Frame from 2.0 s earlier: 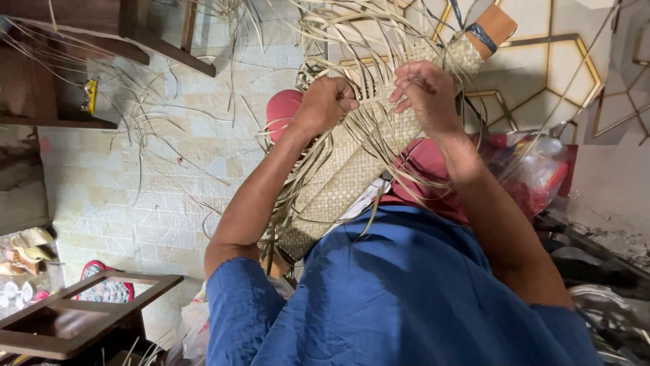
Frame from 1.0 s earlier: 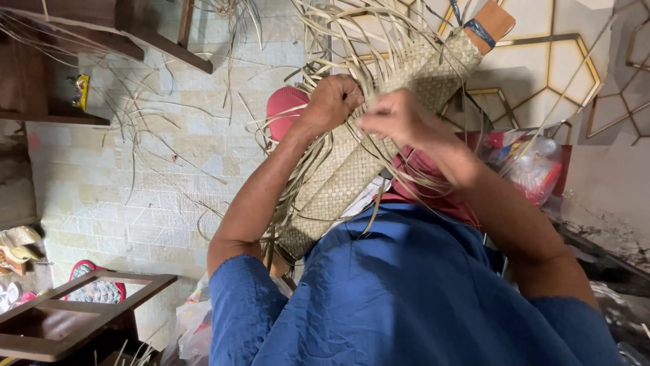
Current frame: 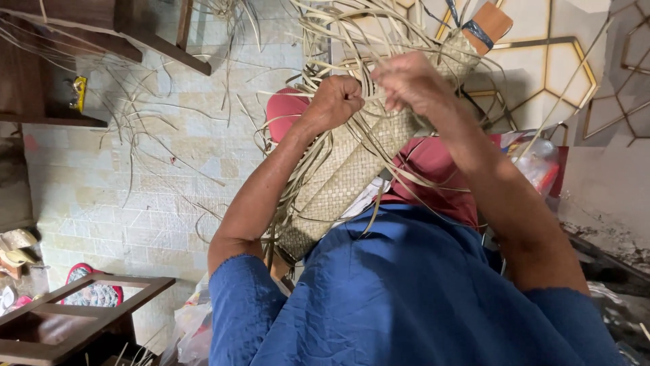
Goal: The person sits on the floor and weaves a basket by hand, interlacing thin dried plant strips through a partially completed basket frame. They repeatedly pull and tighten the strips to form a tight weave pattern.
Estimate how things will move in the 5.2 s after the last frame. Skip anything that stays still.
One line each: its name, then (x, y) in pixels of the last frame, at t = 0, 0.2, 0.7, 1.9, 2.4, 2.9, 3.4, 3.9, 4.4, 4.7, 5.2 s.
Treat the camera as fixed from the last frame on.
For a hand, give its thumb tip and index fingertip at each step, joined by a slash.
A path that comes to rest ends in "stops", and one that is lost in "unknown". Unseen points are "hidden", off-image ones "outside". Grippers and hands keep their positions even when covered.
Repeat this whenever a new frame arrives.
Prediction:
left hand: (358, 102)/(348, 107) (356, 100)/(356, 108) (365, 97)/(359, 104) (371, 94)/(354, 103) (375, 95)/(352, 101) (371, 99)/(363, 104) (379, 93)/(364, 102) (380, 97)/(371, 106) (382, 94)/(368, 104) (379, 89)/(370, 101) (321, 4)/(301, 8)
right hand: (378, 79)/(373, 78) (370, 95)/(375, 97) (374, 110)/(383, 124) (377, 108)/(377, 110) (391, 97)/(394, 102) (387, 76)/(378, 71) (383, 82)/(393, 89) (394, 100)/(405, 102) unknown

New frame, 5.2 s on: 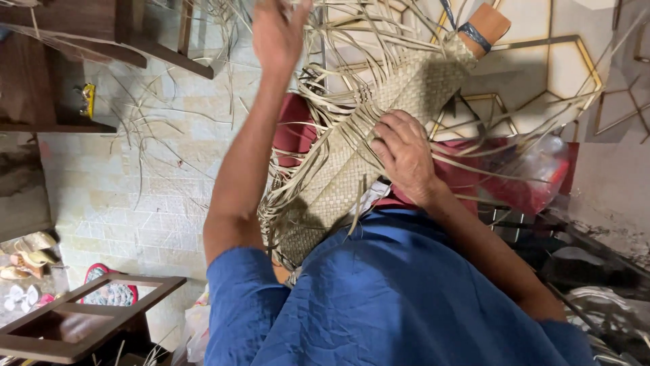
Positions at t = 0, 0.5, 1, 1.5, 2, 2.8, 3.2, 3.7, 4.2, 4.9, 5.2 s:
partly woven straw basket: (357, 153) (361, 151) (357, 147) (363, 149) (365, 150) (364, 151) (365, 144) (365, 139) (361, 145) stops
left hand: (312, 9)/(292, 14) (344, 114)/(340, 115) (257, 140)/(254, 140) (359, 90)/(347, 109) (382, 103)/(352, 110) (372, 115)/(352, 122) (369, 108)/(347, 106) (357, 152)/(374, 141) (381, 195)/(382, 200) (357, 130)/(359, 118) (362, 95)/(342, 114)
right hand: (375, 138)/(375, 125) (391, 115)/(383, 111) (389, 115)/(380, 111) (388, 115)/(381, 108) (411, 66)/(448, 37) (443, 71)/(439, 75) (419, 96)/(419, 122) (374, 183)/(388, 199) (448, 130)/(431, 116) (518, 142)/(502, 123) (416, 79)/(405, 81)

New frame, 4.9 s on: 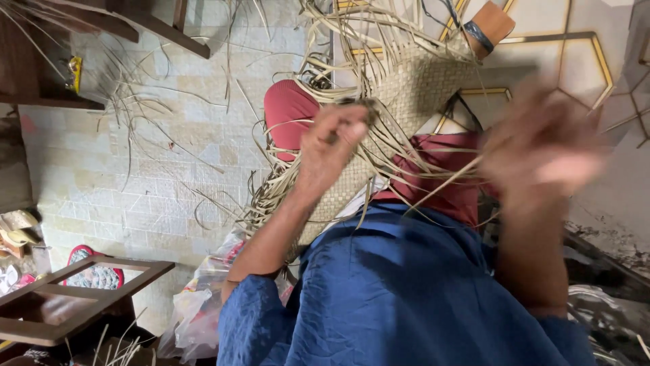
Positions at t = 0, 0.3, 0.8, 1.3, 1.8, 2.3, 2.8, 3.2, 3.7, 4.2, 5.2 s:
left hand: (361, 129)/(363, 116) (368, 91)/(346, 109) (381, 103)/(365, 101) (373, 102)/(356, 88) (383, 99)/(382, 93) (109, 60)/(42, 65) (376, 96)/(354, 86) (365, 97)/(344, 99) (345, 98)/(346, 107) (338, 104)/(350, 111) (365, 103)/(360, 103)
right hand: (533, 155)/(518, 133) (426, 77)/(414, 79) (390, 87)/(380, 87) (379, 99)/(380, 90) (377, 97)/(377, 96) (376, 100)/(373, 103) (392, 82)/(387, 83) (389, 81)/(383, 81) (361, 64)/(358, 65) (362, 79)/(367, 87) (367, 105)/(365, 107)

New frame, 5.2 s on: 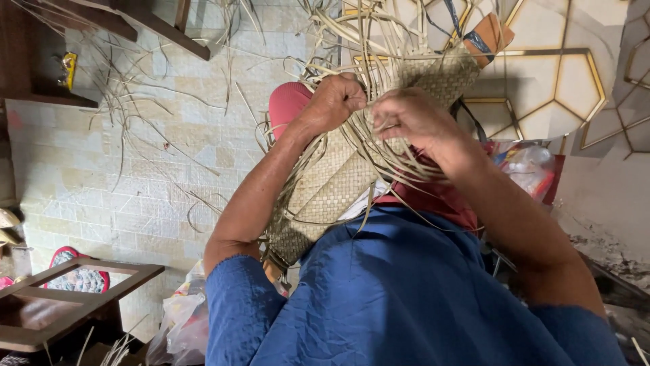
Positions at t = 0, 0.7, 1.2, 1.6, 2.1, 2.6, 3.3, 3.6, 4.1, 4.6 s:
left hand: (368, 108)/(363, 107) (363, 100)/(356, 106) (365, 100)/(353, 104) (367, 99)/(355, 106) (367, 96)/(357, 105) (375, 99)/(352, 99) (377, 101)/(354, 100) (376, 96)/(357, 100) (379, 92)/(373, 107) (385, 99)/(376, 105)
right hand: (372, 109)/(369, 111) (371, 116)/(375, 113) (378, 116)/(383, 119) (389, 74)/(374, 70) (378, 104)/(389, 116) (388, 100)/(396, 105) (399, 57)/(398, 52) (392, 85)/(386, 94) (384, 95)/(389, 103) (551, 98)/(579, 92)

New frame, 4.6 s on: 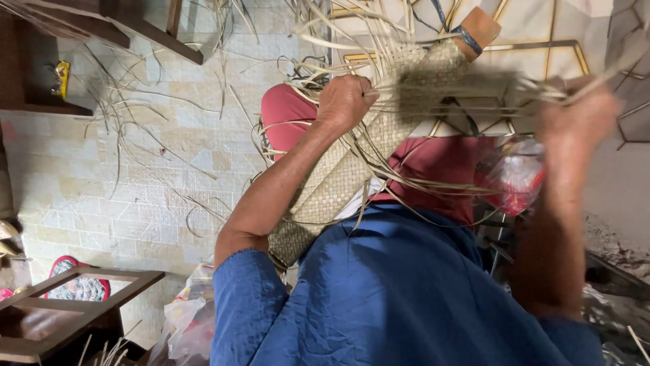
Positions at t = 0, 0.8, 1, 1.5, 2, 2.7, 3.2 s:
left hand: (376, 99)/(368, 105) (347, 27)/(349, 44) (324, 0)/outside (334, 114)/(336, 114) (306, 107)/(308, 98) (372, 105)/(358, 93) (354, 56)/(331, 52)
right hand: (540, 92)/(567, 85) (386, 129)/(382, 118) (388, 130)/(382, 119) (389, 128)/(383, 118) (388, 128)/(382, 118) (385, 104)/(382, 100) (379, 91)/(389, 96)

